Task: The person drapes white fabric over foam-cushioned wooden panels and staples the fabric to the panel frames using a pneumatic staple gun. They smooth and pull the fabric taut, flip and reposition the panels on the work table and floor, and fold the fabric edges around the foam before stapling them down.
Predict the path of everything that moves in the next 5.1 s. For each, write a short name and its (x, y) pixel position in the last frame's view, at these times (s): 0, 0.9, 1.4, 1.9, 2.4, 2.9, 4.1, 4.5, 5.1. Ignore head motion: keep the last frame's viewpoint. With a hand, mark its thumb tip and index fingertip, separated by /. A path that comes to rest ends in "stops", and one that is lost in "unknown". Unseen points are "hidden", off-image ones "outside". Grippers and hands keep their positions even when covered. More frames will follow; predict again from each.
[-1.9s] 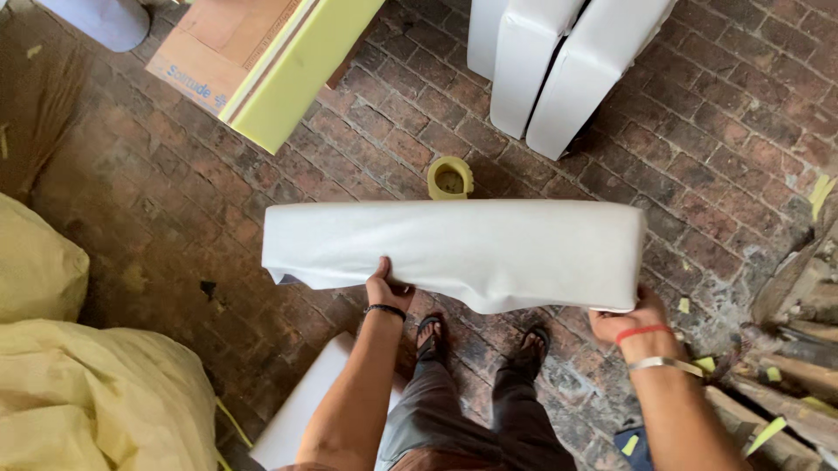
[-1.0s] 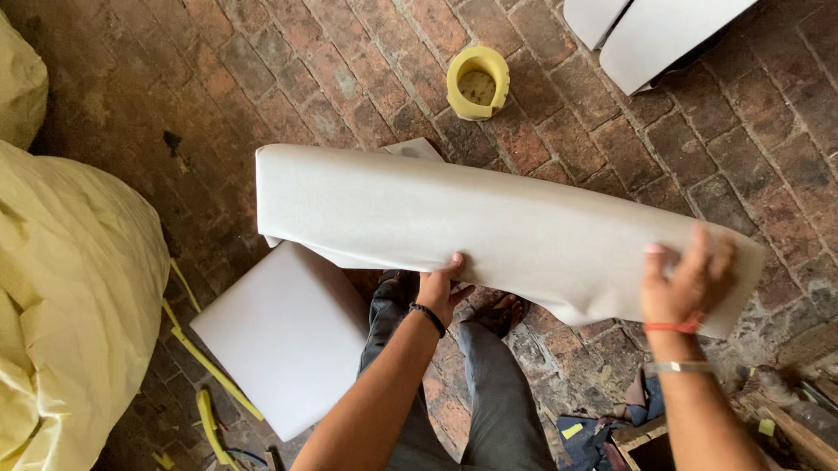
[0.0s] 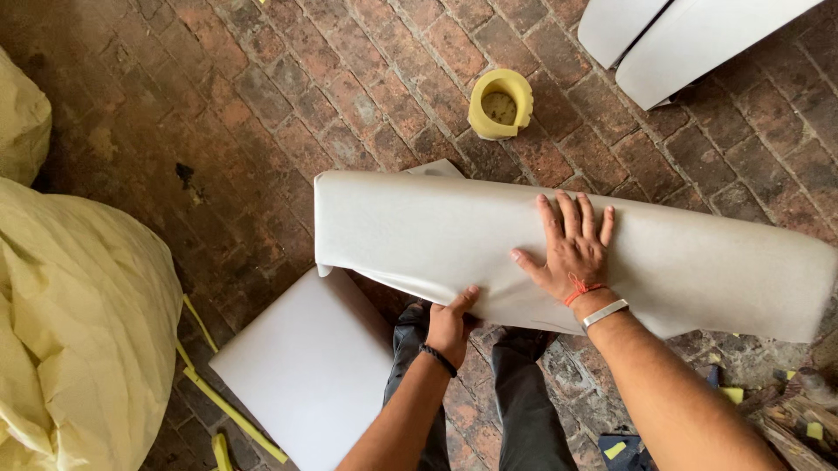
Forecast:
wooden panel draped in white fabric: (563, 259) (532, 251) (561, 250) (767, 290) outside outside outside outside outside
left hand: (473, 289)/(476, 293) (326, 240)/(317, 232) (370, 207)/(360, 210) outside (581, 284)/(594, 205) (599, 301)/(567, 208) (573, 358)/(615, 306) (618, 309)/(642, 249) (589, 269)/(587, 274)
right hand: (514, 250)/(545, 193) (422, 237)/(435, 191) (457, 236)/(482, 196) outside outside outside (683, 358)/(676, 356) (778, 297)/(705, 329) (728, 399)/(679, 450)

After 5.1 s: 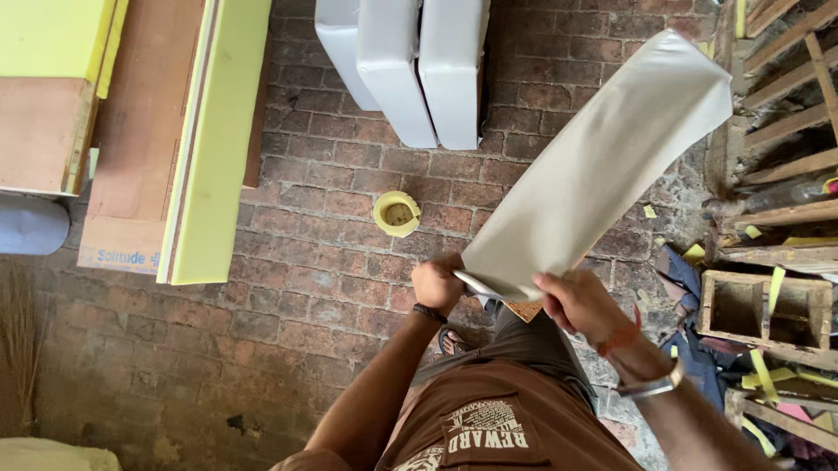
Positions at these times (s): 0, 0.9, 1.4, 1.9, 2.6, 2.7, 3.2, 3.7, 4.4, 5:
wooden panel draped in white fabric: (596, 170) (587, 181) (586, 178) (605, 184) (585, 185) (578, 184) (556, 211) (596, 229) (586, 229) (589, 237)
left hand: (463, 265)/(463, 268) (510, 266)/(516, 258) (489, 287)/(494, 271) (513, 286)/(520, 285) (510, 317)/(501, 305) (503, 312)/(499, 308) (496, 339)/(498, 330) (535, 265)/(553, 235) (505, 314)/(533, 277) (500, 315)/(536, 279)
right hand: (538, 272)/(548, 311) (537, 294)/(549, 266) (508, 315)/(501, 274) (544, 319)/(539, 285) (522, 305)/(527, 307) (519, 301)/(528, 310) (506, 325)/(517, 328) (518, 328)/(532, 333) (493, 329)/(495, 323) outside

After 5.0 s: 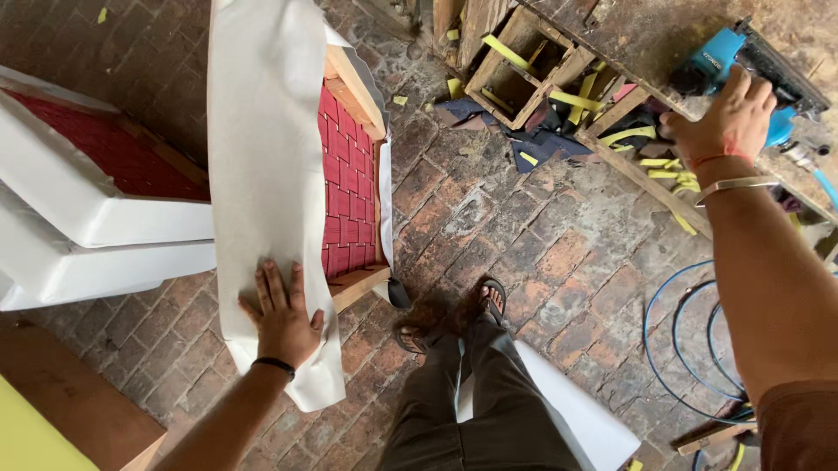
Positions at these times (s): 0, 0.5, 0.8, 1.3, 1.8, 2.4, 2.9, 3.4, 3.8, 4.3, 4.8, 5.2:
wooden panel draped in white fabric: (288, 190) (287, 199) (290, 209) (287, 221) (285, 218) (285, 185) (288, 178) (277, 173) (261, 160) (251, 167) (218, 235) (257, 281)
blue pneumatic staple gun: (746, 81) (636, 116) (394, 296) (353, 336) (351, 343) (409, 296) (534, 104) outside outside stops
left hand: (323, 309)/(294, 262) (318, 304)/(292, 256) (319, 301)/(288, 250) (315, 313)/(286, 252) (293, 320)/(291, 248) (307, 329)/(287, 257) (346, 309)/(297, 248) (339, 210)/(273, 191) (314, 202)/(260, 194) (258, 277)/(278, 264) (223, 358)/(232, 349) (274, 388)/(292, 377)
right hand: (668, 123)/(739, 71) (620, 147)/(655, 111) (396, 316)/(399, 292) (347, 335)/(348, 329) (346, 340)/(342, 338) (402, 292)/(405, 289) (534, 144)/(550, 88) (600, 40)/outside (338, 75)/(340, 72) (250, 75)/(254, 82) (222, 134)/(237, 138) (271, 198)/(286, 196)

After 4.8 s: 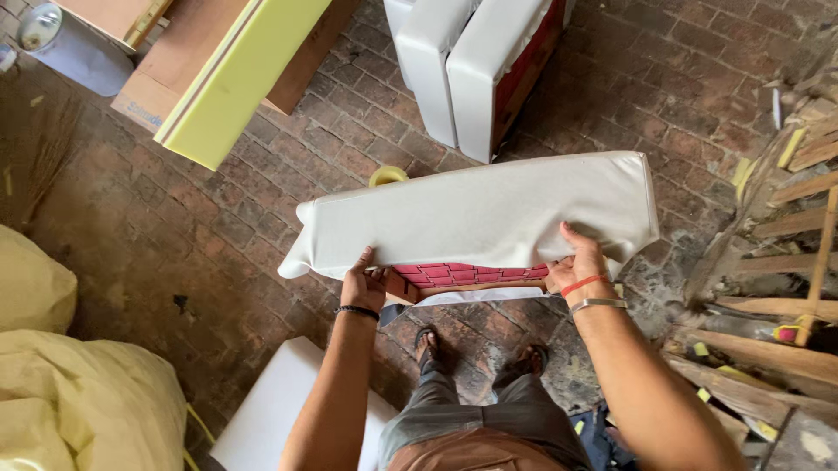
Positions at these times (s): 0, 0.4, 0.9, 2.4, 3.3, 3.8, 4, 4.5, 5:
wooden panel draped in white fabric: (471, 225) (433, 256) (431, 278) (448, 280) (444, 304) (440, 294) (439, 290) (451, 306) (454, 301)
left hand: (367, 245)/(373, 245) (344, 281)/(352, 289) (447, 334)/(440, 304) (469, 338)/(475, 334) (527, 334)/(558, 318) (530, 332)/(564, 318) (530, 324)/(563, 290) (529, 310)/(568, 280) (534, 308)/(572, 278)
right hand: (566, 223)/(563, 226) (511, 270)/(513, 272) (517, 298)/(515, 306) (506, 331)/(508, 329) (496, 348)/(500, 348) (578, 334)/(564, 326) (576, 320)/(565, 314) outside outside

